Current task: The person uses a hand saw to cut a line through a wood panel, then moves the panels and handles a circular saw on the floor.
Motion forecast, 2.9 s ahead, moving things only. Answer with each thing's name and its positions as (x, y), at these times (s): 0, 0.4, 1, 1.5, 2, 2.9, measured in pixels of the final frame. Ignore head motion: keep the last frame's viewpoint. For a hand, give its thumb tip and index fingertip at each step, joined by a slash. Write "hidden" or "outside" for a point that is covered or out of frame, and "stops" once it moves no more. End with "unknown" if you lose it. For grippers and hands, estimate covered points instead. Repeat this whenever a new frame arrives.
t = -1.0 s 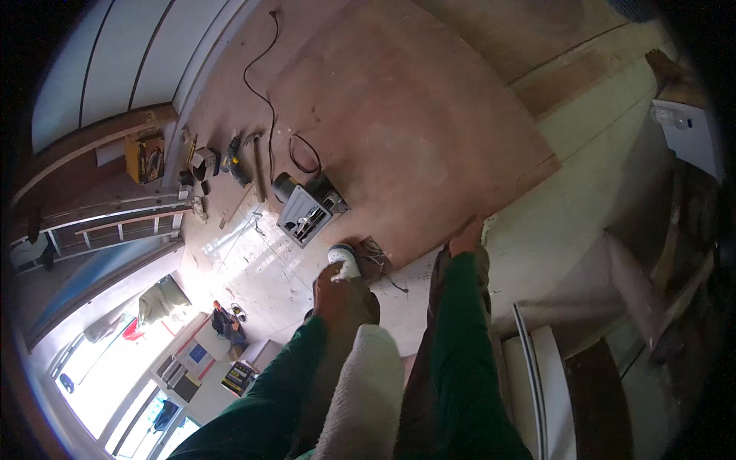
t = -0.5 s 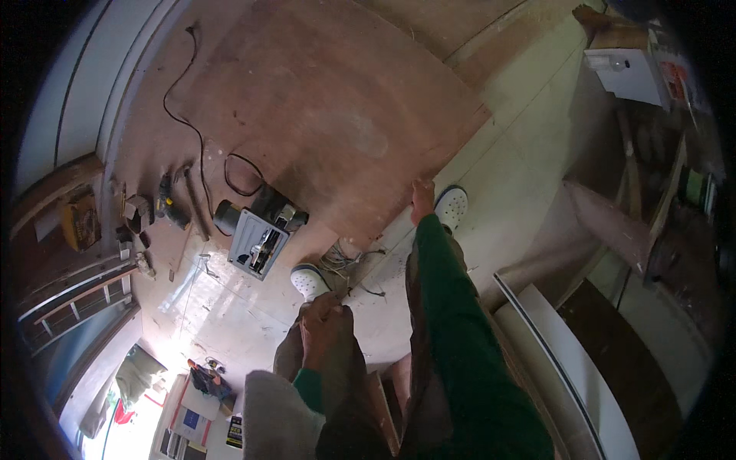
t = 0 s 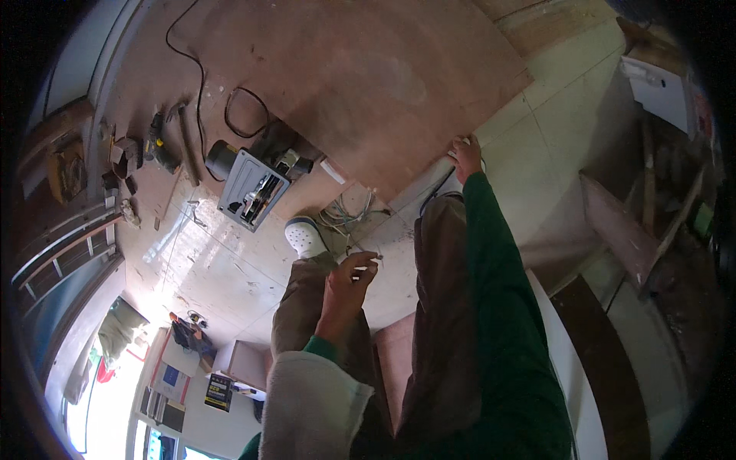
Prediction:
large plywood panel: (374, 75) (376, 73) (354, 59) (379, 63) (349, 73) (349, 73)
circular saw: (256, 179) (256, 179) (256, 179) (256, 179) (256, 175) (243, 197)
left hand: (373, 268)/(372, 255) (353, 212)/(353, 201) (360, 187)/(347, 180) (299, 202)/(284, 196) (251, 201)/(230, 165) (231, 227)/(238, 222)
right hand: (454, 137)/(460, 131) (458, 132)/(468, 129) (496, 74)/(523, 61) (494, 108)/(519, 89) (350, 275)/(351, 250) (345, 245)/(350, 234)

